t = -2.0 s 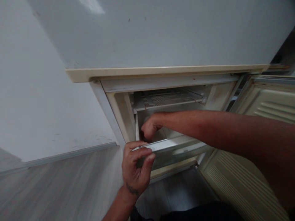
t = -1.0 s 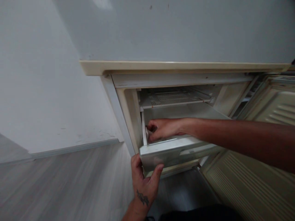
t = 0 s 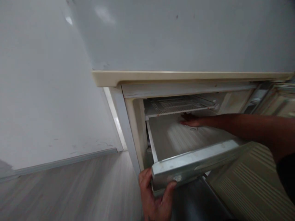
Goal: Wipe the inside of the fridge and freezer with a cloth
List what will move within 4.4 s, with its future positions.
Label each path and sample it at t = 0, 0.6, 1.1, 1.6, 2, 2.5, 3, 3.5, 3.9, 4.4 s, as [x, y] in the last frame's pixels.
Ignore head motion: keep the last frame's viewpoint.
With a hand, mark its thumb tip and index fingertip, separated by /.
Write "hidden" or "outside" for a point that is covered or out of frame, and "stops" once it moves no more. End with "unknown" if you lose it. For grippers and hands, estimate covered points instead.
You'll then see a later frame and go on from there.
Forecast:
white cloth: [191, 123] [167, 132] [182, 155] [199, 180] [215, 205] [212, 213] [219, 217] [260, 219] outside outside
translucent plastic freezer drawer: [197, 163] [194, 164] [201, 159] [206, 151] [193, 134] stops
translucent plastic freezer drawer: hidden hidden hidden [185, 151] [185, 151] [185, 151] [190, 158] [208, 189] [208, 194] [209, 196]
left hand: [170, 182]/[154, 170] [169, 181]/[151, 171] [168, 178]/[148, 166] [184, 168]/[182, 146] [176, 145]/[172, 124] [192, 159]/[183, 151] [194, 162]/[192, 160] [217, 203]/[205, 183] [219, 211]/[205, 189] outside
right hand: [178, 123]/[180, 116] [156, 141]/[152, 128] unknown

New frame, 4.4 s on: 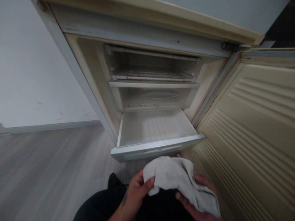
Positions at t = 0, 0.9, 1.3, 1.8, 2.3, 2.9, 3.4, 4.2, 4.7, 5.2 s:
white cloth: [177, 179] [162, 181] [148, 205] [167, 198] [162, 203] [137, 200] [145, 186] [147, 185] [150, 181] [155, 185]
left hand: [154, 180]/[156, 168] [145, 182]/[150, 182] [147, 190]/[149, 197] unknown

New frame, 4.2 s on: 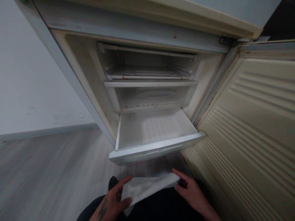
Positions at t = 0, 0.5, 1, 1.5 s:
white cloth: [148, 187] [152, 182] [157, 186] [150, 190]
left hand: [132, 196]/[131, 177] [124, 191]/[129, 185] [158, 181]/[162, 179] [146, 182]/[150, 177]
right hand: [176, 186]/[171, 171] [176, 181]/[173, 180] [177, 157]/[163, 163] [162, 186]/[149, 189]

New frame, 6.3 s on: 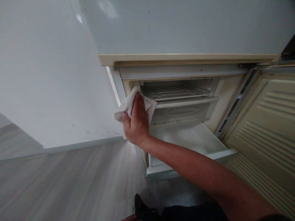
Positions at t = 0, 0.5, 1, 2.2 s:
white cloth: [135, 106] [158, 112] [190, 120] [178, 139]

